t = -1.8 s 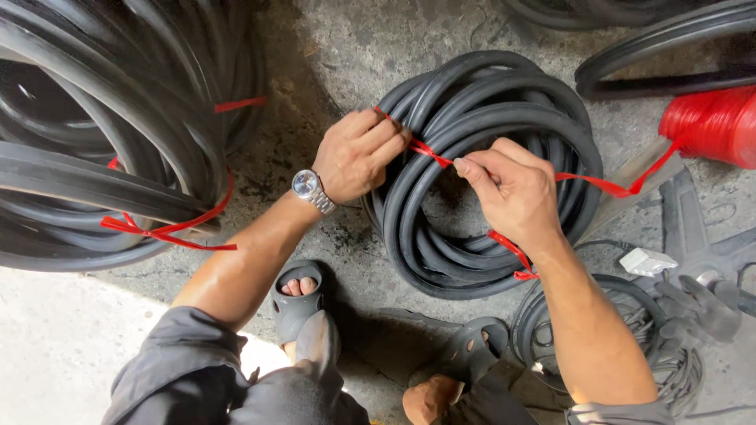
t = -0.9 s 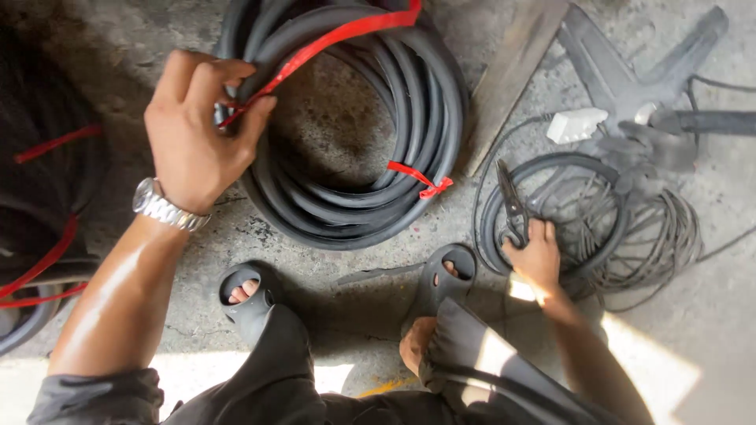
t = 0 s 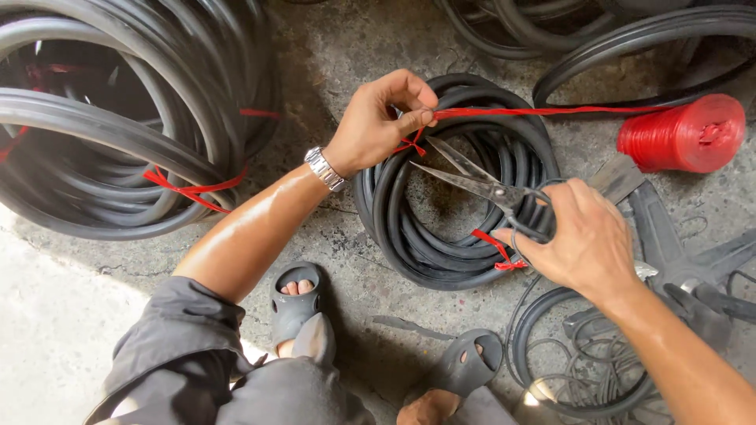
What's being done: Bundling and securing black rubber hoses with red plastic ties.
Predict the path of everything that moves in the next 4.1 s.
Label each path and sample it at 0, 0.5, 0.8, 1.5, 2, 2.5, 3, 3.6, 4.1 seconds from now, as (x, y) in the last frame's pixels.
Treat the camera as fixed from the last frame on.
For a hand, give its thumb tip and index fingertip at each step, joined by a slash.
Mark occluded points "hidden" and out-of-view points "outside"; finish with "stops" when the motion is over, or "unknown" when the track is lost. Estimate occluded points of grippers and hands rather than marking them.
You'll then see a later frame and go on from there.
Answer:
tied bundle of black rubber rings: (456, 182) (456, 182) (456, 182) (456, 182) (479, 185) (563, 141) outside outside outside
metal scissors: (496, 191) (486, 205) (583, 325) (565, 316) stops
red plastic twine strand: (520, 112) (528, 111) (566, 216) (577, 199) stops
black rubber ring: (650, 59) (650, 59) (650, 59) (650, 59) (650, 59) (650, 59) (650, 59) (650, 59) (639, 36)
left hand: (431, 113)/(428, 105) (449, 113)/(445, 102) (496, 275)/(508, 268) (338, 143)/(329, 134) (381, 205)/(354, 165) (408, 225)/(382, 153) outside outside (421, 7)/(426, 14)
right hand: (501, 236)/(547, 199) (482, 238)/(525, 237) (570, 347)/(597, 357) (428, 188)/(429, 186) (475, 178)/(453, 176) (432, 25)/(431, 20) unknown

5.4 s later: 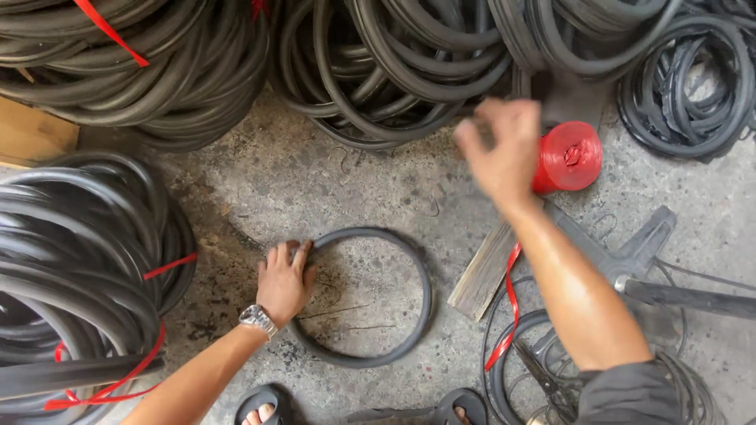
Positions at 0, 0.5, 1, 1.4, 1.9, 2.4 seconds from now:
black rubber ring: (360, 296) (361, 304) (353, 298) (350, 281) (344, 270) (350, 263)
bunch of black rubber rings: (585, 35) (582, 20) (544, 101) (354, 270) (353, 267) (351, 254)
left hand: (311, 264)/(304, 235) (312, 270)/(313, 243) (311, 266)/(304, 240) (298, 251)/(303, 240) (306, 274)/(292, 259) (295, 254)/(274, 240)
right hand: (462, 130)/(481, 111) (542, 11)/outside (525, 203)/(580, 169) (378, 357)/(359, 330) (420, 260)/(434, 251) (410, 249)/(433, 241)

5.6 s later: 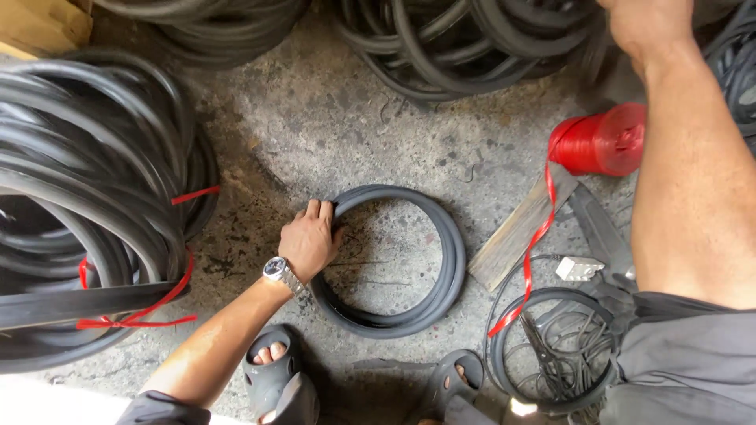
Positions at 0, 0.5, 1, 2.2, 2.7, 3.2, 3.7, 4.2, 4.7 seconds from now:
bunch of black rubber rings: (386, 260) (380, 259) (386, 253) (403, 234) hidden hidden hidden hidden hidden
bunch of black rubber rings: hidden (693, 20) (705, 93) (402, 226) (368, 291) (356, 286) (363, 269) (399, 235) (396, 244)
left hand: (341, 230)/(327, 212) (333, 222)/(325, 206) (339, 218)/(328, 200) (335, 207)/(322, 178) (308, 267)/(291, 254) (293, 262)/(277, 256) (300, 247)/(279, 242) (335, 219)/(317, 208) (348, 226)/(318, 201)

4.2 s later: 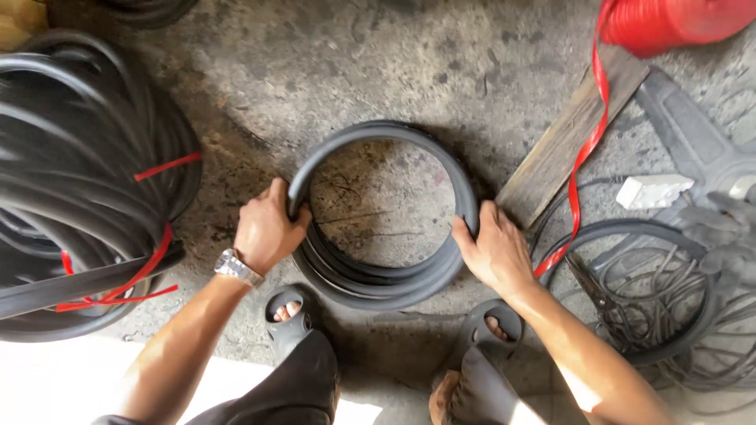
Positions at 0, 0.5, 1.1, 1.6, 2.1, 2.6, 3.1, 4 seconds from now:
bunch of black rubber rings: (383, 213) (371, 227) (351, 241) (351, 241) hidden hidden hidden hidden
bunch of black rubber rings: hidden hidden outside (644, 32) (366, 249) (369, 246) (377, 216) (364, 225)
left hand: (304, 208)/(284, 199) (307, 217)/(276, 194) (305, 214)/(295, 197) (204, 108)/(324, 117) (301, 225)/(288, 186) (293, 210)/(273, 192) (312, 192)/(289, 173) (293, 203)/(273, 193)
right hand: (457, 220)/(484, 220) (478, 191)/(505, 175) outside (608, 237)/(630, 217) (444, 320)/(414, 300) (437, 318)/(425, 298) (474, 214)/(486, 202) (455, 238)/(482, 238)

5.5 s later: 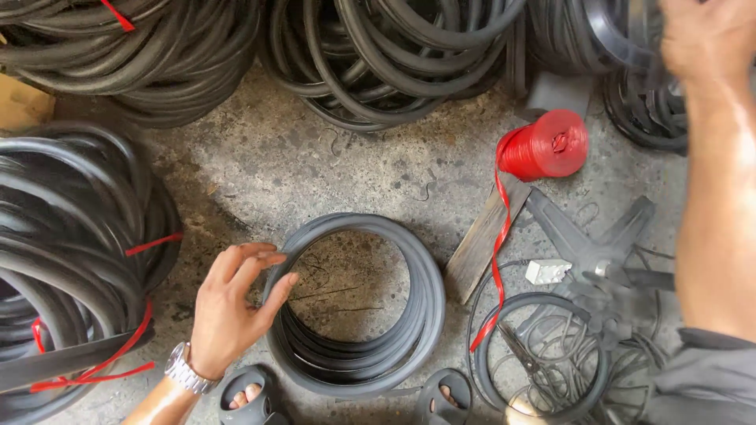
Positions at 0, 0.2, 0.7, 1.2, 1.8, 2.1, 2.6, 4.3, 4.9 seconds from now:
bunch of black rubber rings: (638, 29) (656, 75) (382, 321) (378, 310) (359, 302) (372, 275) (354, 292) (339, 304) hidden
bunch of black rubber rings: hidden hidden hidden hidden hidden hidden hidden (469, 199) (366, 292)
left hand: (292, 279)/(279, 257) (260, 248)/(281, 238) (293, 292)/(283, 245) (303, 309)/(283, 274) (282, 281)/(270, 247) (290, 268)/(266, 257) (286, 269)/(261, 249) (208, 183)/(279, 188) (263, 290)/(250, 245)
right hand: (673, 1)/(687, 3) (596, 152)/(650, 99) (421, 415)/(382, 400) (433, 414)/(395, 402) (417, 374)/(401, 343) (450, 280)/(470, 278) (445, 274)/(465, 280) (548, 371)/(538, 360) (411, 398)/(394, 377)

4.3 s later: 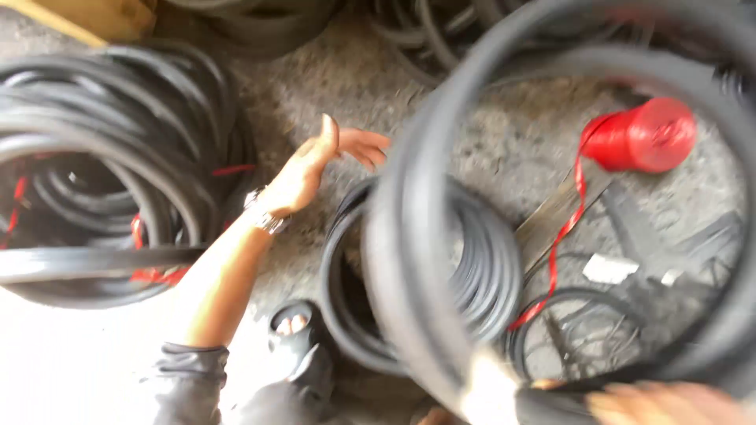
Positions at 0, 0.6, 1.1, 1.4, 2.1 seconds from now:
bunch of black rubber rings: (567, 207) (446, 272) (440, 269) (441, 288) (441, 286)
left hand: (330, 120)/(383, 143) (352, 242)/(354, 194) (345, 241)/(324, 219) (335, 270)/(318, 226) (351, 250)/(322, 245)
right hand: (606, 407)/(600, 392) (454, 387)/(444, 362) (521, 315)/(543, 316) (530, 343)/(554, 312) (518, 319)/(546, 310)

